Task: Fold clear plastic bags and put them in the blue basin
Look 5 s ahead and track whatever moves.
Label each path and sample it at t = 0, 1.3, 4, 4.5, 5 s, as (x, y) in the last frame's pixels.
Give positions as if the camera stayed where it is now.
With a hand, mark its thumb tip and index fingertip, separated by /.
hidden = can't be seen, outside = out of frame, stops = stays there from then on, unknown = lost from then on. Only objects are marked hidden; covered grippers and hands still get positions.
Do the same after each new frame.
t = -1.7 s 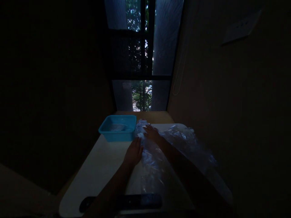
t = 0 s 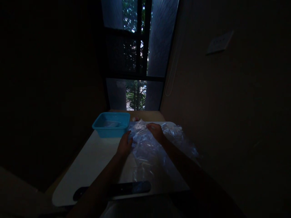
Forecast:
clear plastic bag: (143, 140) (142, 143) (142, 143) (142, 144) (144, 147)
left hand: (133, 137)/(133, 131) (136, 139)/(137, 140) (137, 140)/(133, 129) (130, 133)/(137, 133) (138, 142)/(140, 139)

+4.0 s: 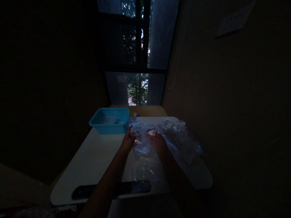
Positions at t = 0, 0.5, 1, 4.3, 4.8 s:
left hand: (137, 137)/(132, 125) (130, 130)/(137, 130) (137, 139)/(140, 136) (134, 136)/(136, 132) (134, 138)/(132, 136)

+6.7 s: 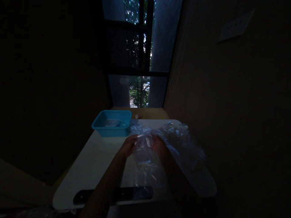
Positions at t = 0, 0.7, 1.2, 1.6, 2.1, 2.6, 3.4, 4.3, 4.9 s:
right hand: (154, 137)/(152, 135) (153, 138)/(154, 137) (152, 138)/(153, 139) (147, 142)/(149, 145) (146, 142)/(150, 147) (148, 140)/(150, 145) (148, 141)/(149, 145) (150, 140)/(149, 139) (153, 138)/(150, 140)

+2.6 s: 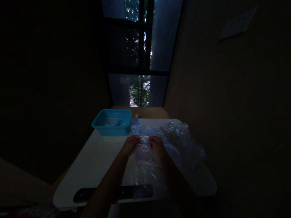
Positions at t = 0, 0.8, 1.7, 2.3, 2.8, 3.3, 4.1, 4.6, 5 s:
right hand: (148, 139)/(150, 144) (148, 140)/(149, 144) (150, 139)/(150, 138) (153, 137)/(150, 139) (150, 140)/(149, 136) (147, 140)/(146, 140) (145, 142)/(145, 145) (147, 140)/(148, 144) (148, 139)/(150, 145)

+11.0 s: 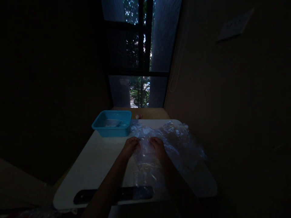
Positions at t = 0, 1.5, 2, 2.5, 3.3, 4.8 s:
right hand: (150, 139)/(150, 142) (145, 144)/(145, 146) (145, 144)/(146, 146) (146, 143)/(146, 146) (147, 143)/(147, 146) (149, 140)/(149, 145)

